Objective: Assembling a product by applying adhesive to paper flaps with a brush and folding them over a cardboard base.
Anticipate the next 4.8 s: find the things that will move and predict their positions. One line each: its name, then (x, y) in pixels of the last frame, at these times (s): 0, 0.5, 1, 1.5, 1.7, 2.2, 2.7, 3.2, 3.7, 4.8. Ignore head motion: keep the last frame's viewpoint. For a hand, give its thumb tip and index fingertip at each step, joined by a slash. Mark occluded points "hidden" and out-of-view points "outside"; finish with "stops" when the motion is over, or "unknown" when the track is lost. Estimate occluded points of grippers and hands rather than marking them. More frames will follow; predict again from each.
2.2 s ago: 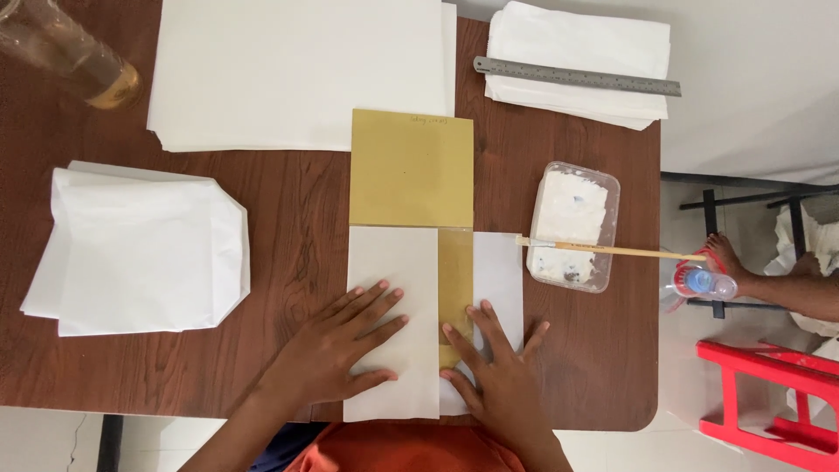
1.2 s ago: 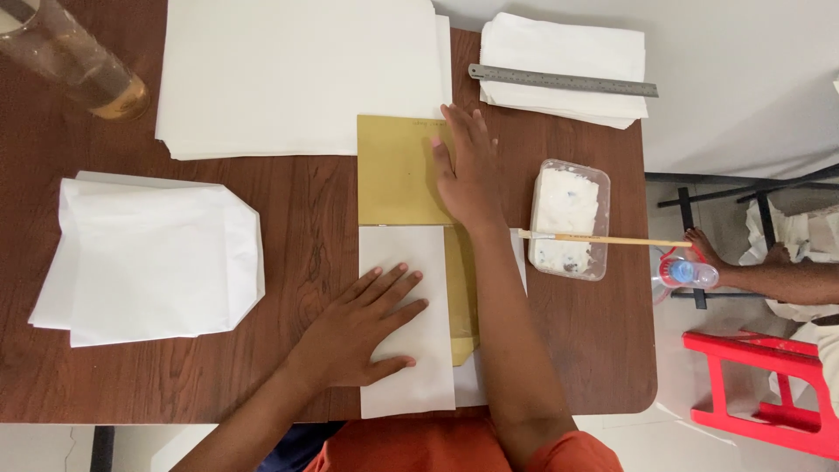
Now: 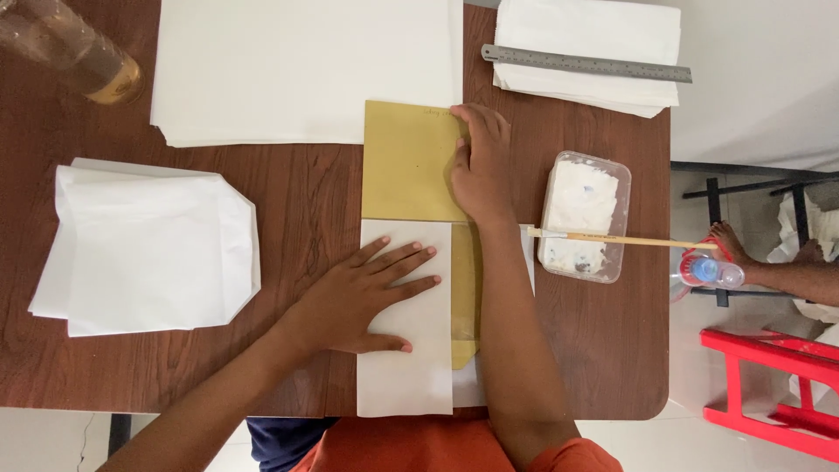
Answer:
white paper sheet with folded flaps: (426, 319) (426, 320) (424, 320) (424, 318) (436, 324) (441, 318) (444, 321) (434, 320) (424, 317) (425, 314)
left hand: (416, 353)/(439, 279) (414, 354)/(438, 280) (410, 362)/(439, 286) (386, 284)/(417, 277) (399, 282)/(430, 262) (406, 296)/(434, 261) (427, 349)/(432, 267) (431, 342)/(432, 266) (422, 300)/(430, 266) (415, 280)/(436, 265)
right hand: (464, 143)/(450, 111) (465, 146)/(452, 107) (463, 143)/(450, 108) (395, 259)/(380, 238) (359, 403)/(350, 369) (388, 457)/(351, 413) (506, 351)/(537, 316) (489, 373)/(527, 317) (478, 352)/(479, 326) (460, 292)/(452, 252)

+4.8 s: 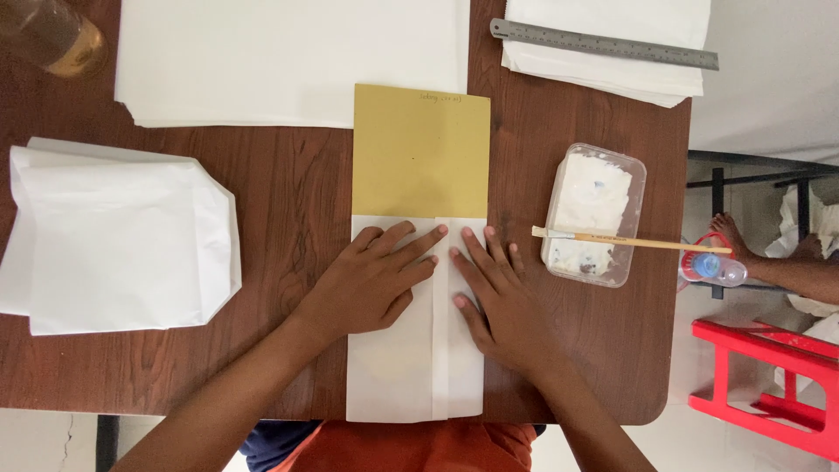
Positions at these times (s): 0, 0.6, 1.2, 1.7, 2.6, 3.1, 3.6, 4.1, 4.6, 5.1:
left hand: (407, 282)/(431, 267) (406, 272)/(431, 253) (412, 263)/(417, 232) (410, 265)/(418, 227) (411, 262)/(430, 235) (412, 260)/(418, 232) (412, 268)/(420, 232) (415, 310)/(420, 242) (420, 279)/(439, 239) (453, 296)/(430, 238)
right hand: (455, 296)/(448, 252) (437, 426)/(424, 376) (451, 419)/(484, 399) (490, 392)/(494, 403) (460, 408)/(447, 346) (459, 340)/(440, 300) (455, 333)/(439, 290) (452, 312)/(448, 266) (445, 312)/(447, 266) (429, 459)/(419, 387)

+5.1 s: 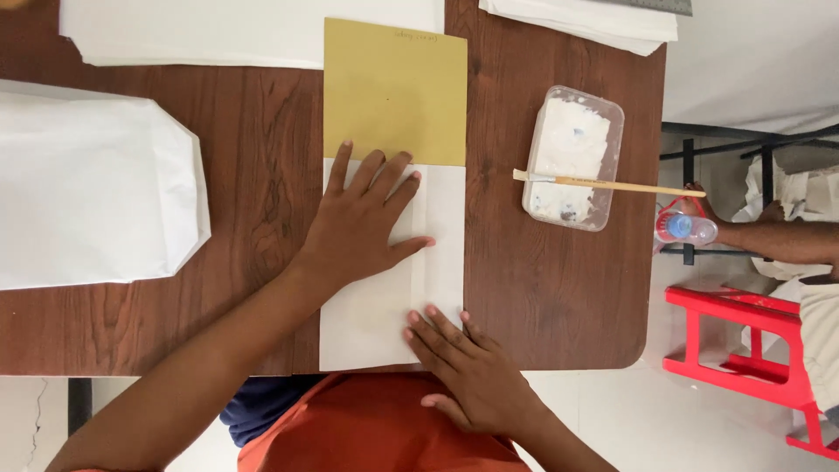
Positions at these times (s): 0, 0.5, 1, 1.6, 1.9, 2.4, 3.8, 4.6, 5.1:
left hand: (435, 237)/(410, 177) (432, 233)/(433, 169) (429, 227)/(428, 167) (403, 203)/(403, 176) (379, 214)/(397, 177) (402, 225)/(401, 168) (397, 220)/(417, 182) (426, 258)/(410, 188) (419, 255)/(430, 187)
right hand: (416, 399)/(404, 331) (463, 296)/(452, 265) (435, 238)/(438, 183) (410, 372)/(419, 319) (446, 348)/(460, 342) (481, 360)/(478, 358) (400, 343)/(398, 291) (434, 332)/(430, 284) (422, 398)/(403, 326)

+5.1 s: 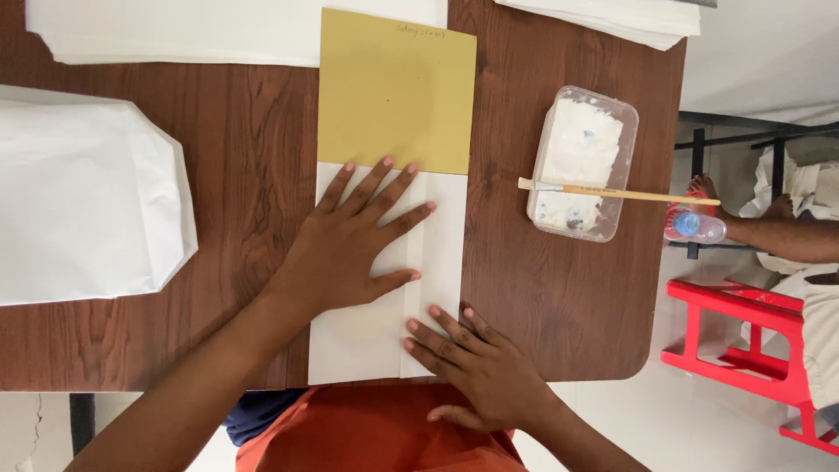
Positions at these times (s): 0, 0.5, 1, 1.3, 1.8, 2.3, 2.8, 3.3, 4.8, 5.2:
white paper sheet with folded flaps: (389, 273) (389, 282) (391, 284) (390, 284) (390, 284) (384, 306) (381, 300) (394, 292) (426, 260) (428, 255)
wooden-handled glue brush: (617, 193) (617, 193) (617, 193) (617, 193) (617, 193) (617, 193) (617, 193) (617, 193) (694, 232) (712, 250)
left hand: (422, 272)/(434, 203) (420, 277)/(420, 190) (393, 236)/(421, 190) (374, 225)/(416, 198) (371, 207)/(411, 200) (381, 211)/(407, 197) (366, 209)/(409, 185) (386, 223)/(390, 196) stops
right hand: (423, 418)/(404, 344) (448, 294)/(432, 252) (408, 378)/(393, 315) (423, 438)/(390, 392) (335, 399)/(304, 319) (386, 413)/(378, 378) (424, 394)/(435, 393) (479, 368)/(503, 343) (721, 239)/(694, 220) (736, 250)/(709, 241)

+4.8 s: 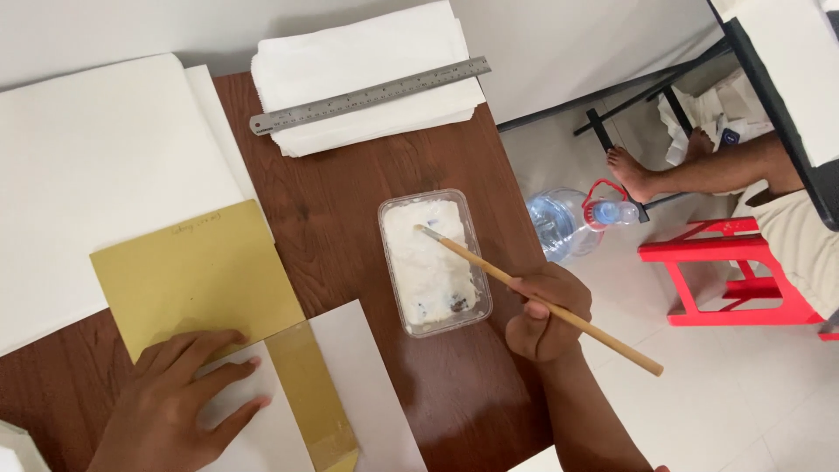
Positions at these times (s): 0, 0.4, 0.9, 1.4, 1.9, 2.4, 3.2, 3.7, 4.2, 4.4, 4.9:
white paper sheet with folded flaps: (315, 417) (320, 408) (317, 406) (318, 408) (318, 422) (311, 428) (297, 445) (289, 458) (281, 465) (281, 465) (286, 455)
wooden-handled glue brush: (531, 294) (555, 300) (555, 309) (571, 313) (597, 290) (587, 307) (617, 319) (426, 390) outside outside (343, 456)
left hand: (263, 395)/(256, 366) (263, 395)/(254, 368) (263, 394)/(253, 368) (263, 393)/(254, 364) (264, 395)/(254, 361) (262, 394)/(255, 371) (263, 417)/(258, 367) (272, 438)/(244, 366) (279, 457)/(233, 361) (279, 459)/(232, 362) (285, 466)/(234, 357)
right hand: (543, 305)/(525, 285) (563, 307)/(549, 296) (566, 319)/(549, 307) (583, 322)/(562, 309) (625, 295)/(585, 282) (608, 307)/(566, 299) (648, 312)/(619, 306) (463, 381)/(459, 350) outside outside (356, 452)/(353, 425)

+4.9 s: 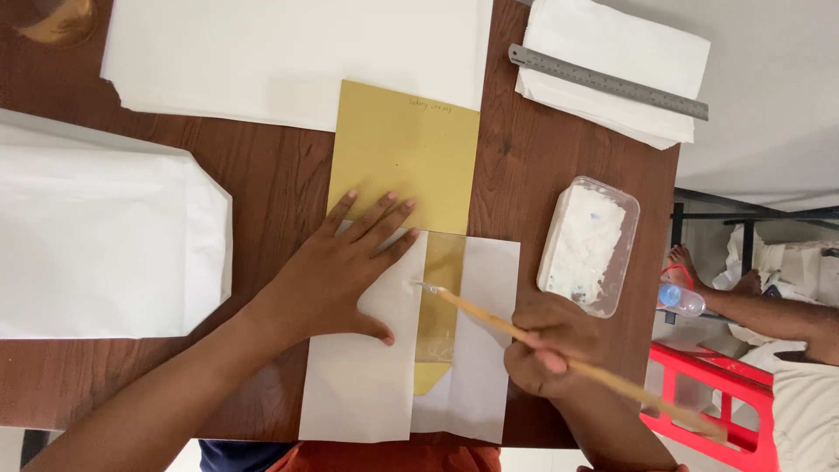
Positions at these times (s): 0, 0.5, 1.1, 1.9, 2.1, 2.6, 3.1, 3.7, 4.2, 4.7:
white paper sheet with folded flaps: (409, 336) (412, 335) (415, 336) (410, 336) (409, 336) (406, 336) (404, 327) (408, 289) (411, 298) (412, 305)
wooden-handled glue brush: (557, 354) (538, 398) (559, 301) (540, 382) (520, 389) (530, 383) (825, 337) (722, 296) (726, 295) (737, 309)
left hand: (391, 345)/(413, 233) (393, 344)/(418, 230) (393, 350)/(424, 228) (396, 351)/(425, 226) (396, 351)/(425, 226) (395, 350)/(426, 227) (391, 349)/(431, 229) (391, 294)/(406, 227) (375, 297)/(407, 232) (368, 311)/(409, 228)
right hand: (556, 358)/(537, 338) (541, 410)/(530, 392) (550, 304)/(529, 305) (541, 394)/(520, 372) (509, 392)/(499, 373) (516, 383)/(500, 366) outside (722, 278)/(689, 273) (728, 288)/(700, 272) (745, 307)/(702, 291)

